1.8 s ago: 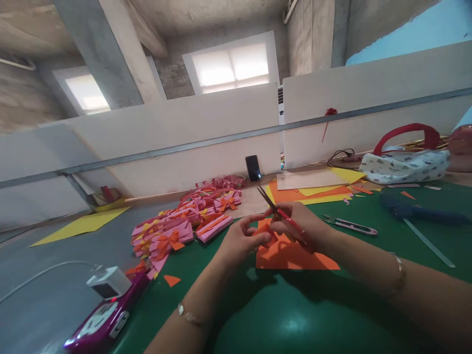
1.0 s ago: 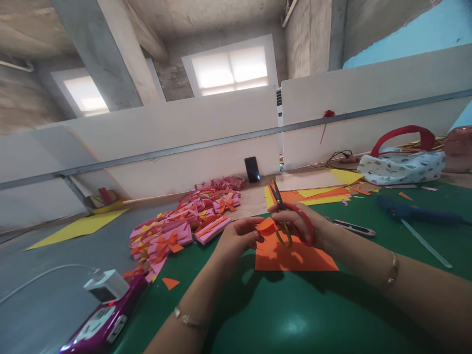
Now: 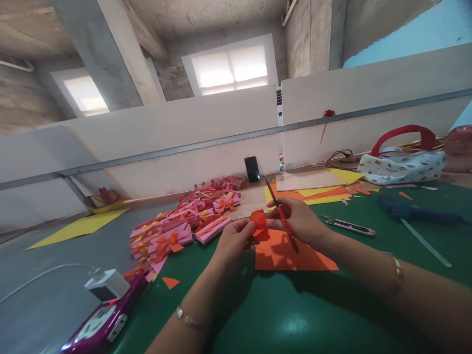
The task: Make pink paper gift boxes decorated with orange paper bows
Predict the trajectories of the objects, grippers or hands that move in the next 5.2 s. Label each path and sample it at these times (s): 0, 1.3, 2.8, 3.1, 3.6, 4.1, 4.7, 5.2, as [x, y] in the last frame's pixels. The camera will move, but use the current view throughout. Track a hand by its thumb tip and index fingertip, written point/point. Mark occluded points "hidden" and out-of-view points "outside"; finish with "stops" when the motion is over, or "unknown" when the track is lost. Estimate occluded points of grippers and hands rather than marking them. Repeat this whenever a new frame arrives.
red-handled scissors: [282, 214] [277, 216] [280, 223] [276, 230] [277, 234] stops
small orange paper piece: [259, 224] [260, 221] [240, 217] [234, 214] [237, 217] stops
left hand: [262, 222]/[262, 230] [257, 224]/[258, 222] [252, 219]/[247, 217] [244, 216]/[237, 216] [247, 219]/[239, 219] stops
right hand: [265, 228]/[267, 210] [264, 229]/[263, 212] [260, 228]/[260, 220] [258, 241]/[263, 241] [256, 241]/[267, 245] [255, 240]/[260, 242] [255, 239]/[261, 245] [257, 239]/[270, 248]

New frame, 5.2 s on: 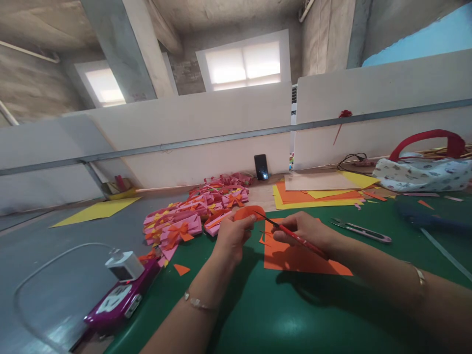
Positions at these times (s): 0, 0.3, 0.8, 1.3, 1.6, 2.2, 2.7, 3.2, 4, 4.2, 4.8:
red-handled scissors: [290, 233] [290, 233] [290, 234] [288, 234] [287, 234] [288, 235] [288, 235] [287, 235] [296, 207] [297, 213] [295, 216]
small orange paper piece: [249, 213] [250, 213] [251, 213] [255, 215] [261, 219] [263, 220] [263, 220] [263, 219] [258, 216] [262, 218] [273, 224]
left hand: [260, 216]/[252, 216] [260, 218]/[251, 219] [258, 217]/[254, 215] [261, 220]/[259, 218] [268, 224]/[268, 221] [272, 226]/[271, 225] [273, 225]/[272, 223] [271, 226]/[270, 224] [262, 217]/[265, 215] [270, 221]/[276, 225] [275, 219]/[275, 227]
right hand: [270, 235]/[281, 245] [269, 237]/[279, 245] [271, 238]/[281, 245] [272, 237]/[286, 243] [283, 243]/[275, 236] [280, 242]/[277, 241] [285, 241]/[284, 242] [286, 241]/[287, 242] [282, 218]/[280, 211] [277, 214]/[276, 211] [280, 225]/[273, 209]

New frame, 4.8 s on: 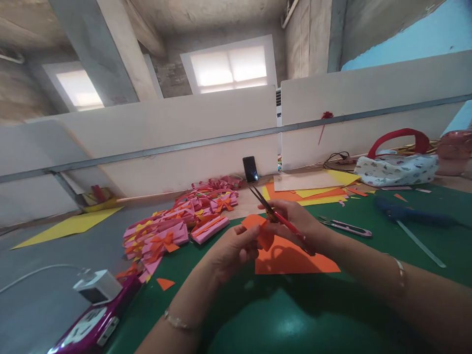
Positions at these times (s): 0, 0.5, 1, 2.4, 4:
red-handled scissors: [280, 218] [276, 230] [273, 236] stops
small orange paper piece: [259, 228] [231, 210] [234, 213] [235, 214] [244, 217]
left hand: [260, 223]/[261, 230] [232, 212]/[231, 213] [236, 213]/[234, 215] [237, 214]/[236, 218] [249, 218]/[245, 221]
right hand: [266, 229]/[259, 213] [254, 235]/[263, 240] [249, 240]/[255, 245] [251, 241]/[267, 248] [263, 236]/[270, 243]

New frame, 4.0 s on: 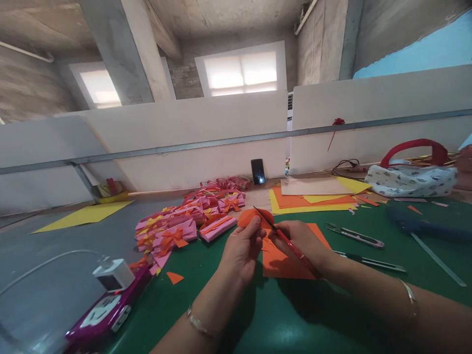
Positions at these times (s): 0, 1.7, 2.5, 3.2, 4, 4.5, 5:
red-handled scissors: [284, 238] [284, 236] [288, 225] [294, 218] [287, 235] [284, 236] [284, 238]
small orange paper piece: [255, 218] [261, 222] [238, 209] [266, 224] [243, 207] [255, 213] [256, 215]
left hand: [260, 219]/[256, 222] [266, 224]/[263, 225] [241, 208]/[239, 214] [268, 228]/[265, 225] [249, 210]/[241, 214] [262, 217]/[255, 219] [263, 218]/[255, 221]
right hand: [273, 238]/[279, 246] [278, 244]/[271, 230] [271, 230]/[272, 220] [278, 229]/[276, 213] [268, 239]/[277, 246] [265, 239]/[272, 248] [264, 243]/[272, 248]

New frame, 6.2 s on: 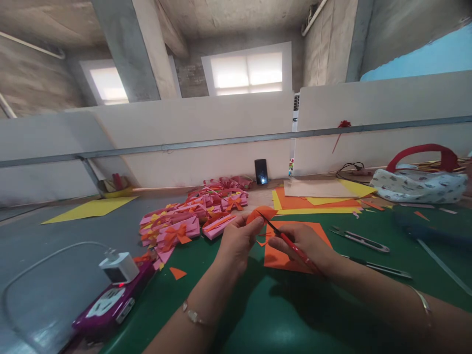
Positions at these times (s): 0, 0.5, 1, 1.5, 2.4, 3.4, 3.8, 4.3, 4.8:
small orange paper piece: [261, 214] [262, 213] [272, 219] [272, 219] [274, 219] [262, 215] [263, 214] [268, 217] [268, 219]
left hand: [269, 219]/[259, 222] [269, 218]/[258, 220] [279, 226]/[271, 218] [279, 226]/[270, 221] [275, 227]/[271, 228] [266, 220]/[260, 225] [267, 217]/[258, 226] [270, 221]/[265, 225] [271, 220]/[268, 226]
right hand: [267, 244]/[285, 252] [269, 245]/[282, 252] [278, 246]/[273, 243] [279, 244]/[281, 248] [282, 244]/[279, 245] [278, 241]/[278, 251] [278, 240]/[285, 255] [279, 244]/[273, 244] [282, 243]/[278, 246]

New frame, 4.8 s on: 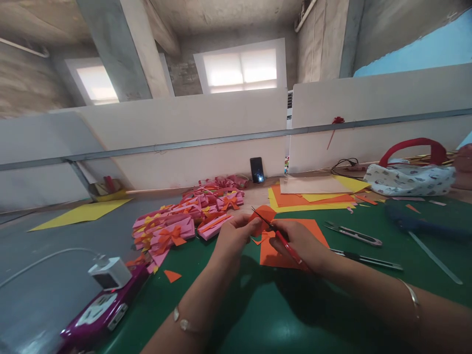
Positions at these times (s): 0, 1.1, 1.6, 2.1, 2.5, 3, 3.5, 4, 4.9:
small orange paper piece: [262, 217] [266, 218] [267, 220] [266, 220] [266, 220] [267, 218] [256, 207] [254, 211] [255, 212]
left hand: [265, 219]/[262, 224] [270, 222]/[267, 228] [267, 225]/[263, 230] [266, 226]/[262, 231] [268, 225]/[262, 230] [267, 224]/[266, 226] [259, 216]/[254, 217] stops
right hand: [277, 241]/[273, 244] [276, 241]/[275, 241] [274, 240]/[273, 245] [274, 244]/[272, 247] [275, 241]/[278, 250] [276, 238]/[281, 245] [278, 241]/[271, 238] [266, 241]/[268, 237] [266, 237]/[273, 242]

